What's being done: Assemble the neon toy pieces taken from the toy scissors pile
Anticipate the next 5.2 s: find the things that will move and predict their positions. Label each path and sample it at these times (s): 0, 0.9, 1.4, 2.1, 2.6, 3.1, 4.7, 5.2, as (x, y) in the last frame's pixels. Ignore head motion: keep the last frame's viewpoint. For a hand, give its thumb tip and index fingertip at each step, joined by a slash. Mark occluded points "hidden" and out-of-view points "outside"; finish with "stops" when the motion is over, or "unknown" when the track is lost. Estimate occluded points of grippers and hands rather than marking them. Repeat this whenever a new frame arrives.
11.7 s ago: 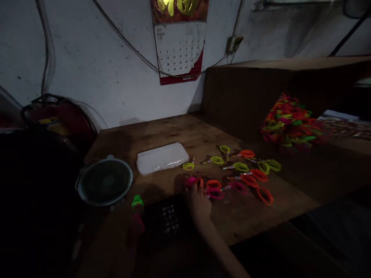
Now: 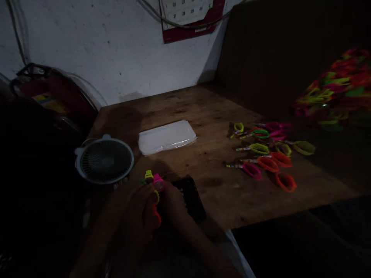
pink toy watch: (252, 170) (261, 172) (207, 170) (158, 201) stops
orange toy watch: (267, 164) (267, 164) (267, 164) (267, 164) (273, 162) (219, 161) hidden hidden
orange toy watch: (285, 181) (285, 181) (285, 181) (285, 181) (285, 181) (285, 181) hidden (226, 191)
right hand: (158, 192)/(154, 188) (232, 159)/(240, 162) (206, 188)/(208, 176) (159, 209)/(153, 213) (249, 163)/(252, 156) (213, 180)/(217, 172) (248, 188)/(245, 182) (211, 197)/(211, 193)

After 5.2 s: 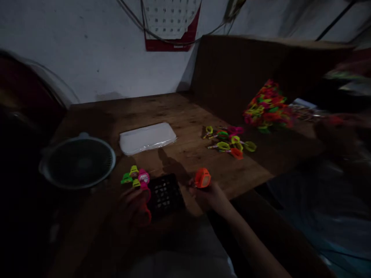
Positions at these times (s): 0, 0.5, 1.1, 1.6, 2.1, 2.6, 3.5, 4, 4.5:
orange toy watch: (202, 178) (157, 166) (152, 167) (148, 170) stops
yellow toy watch: (223, 146) (223, 146) (223, 146) (223, 146) (206, 144) (155, 181) (149, 184) (149, 173) (149, 173)
right hand: (191, 185)/(191, 182) (149, 177)/(150, 175) (148, 175)/(146, 173) (179, 159)/(179, 154) (204, 154)/(207, 147) (149, 193)/(149, 188) (149, 191)/(146, 191) (167, 171)/(165, 166) (212, 131)/(216, 126)

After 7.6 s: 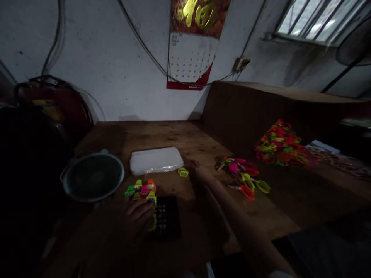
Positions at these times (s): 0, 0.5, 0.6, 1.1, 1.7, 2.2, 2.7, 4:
yellow toy watch: (183, 172) (171, 204) (176, 205) (177, 195) (157, 193) stops
orange toy watch: (247, 192) (247, 192) (247, 192) (247, 192) (247, 192) (247, 192) (242, 189) (156, 209)
left hand: (149, 220)/(156, 209) (151, 205)/(158, 196) (151, 204)/(157, 196) (151, 206)/(157, 195) (148, 205)/(154, 186) (148, 209)/(159, 191) (146, 205)/(155, 183) (146, 211)/(156, 191)
right hand: (192, 170)/(188, 167) (161, 212)/(160, 207) (164, 205)/(162, 200) (166, 200)/(163, 196) (154, 198)/(151, 195) (193, 184)/(192, 179) (231, 196)/(233, 192) (154, 215)/(148, 214)

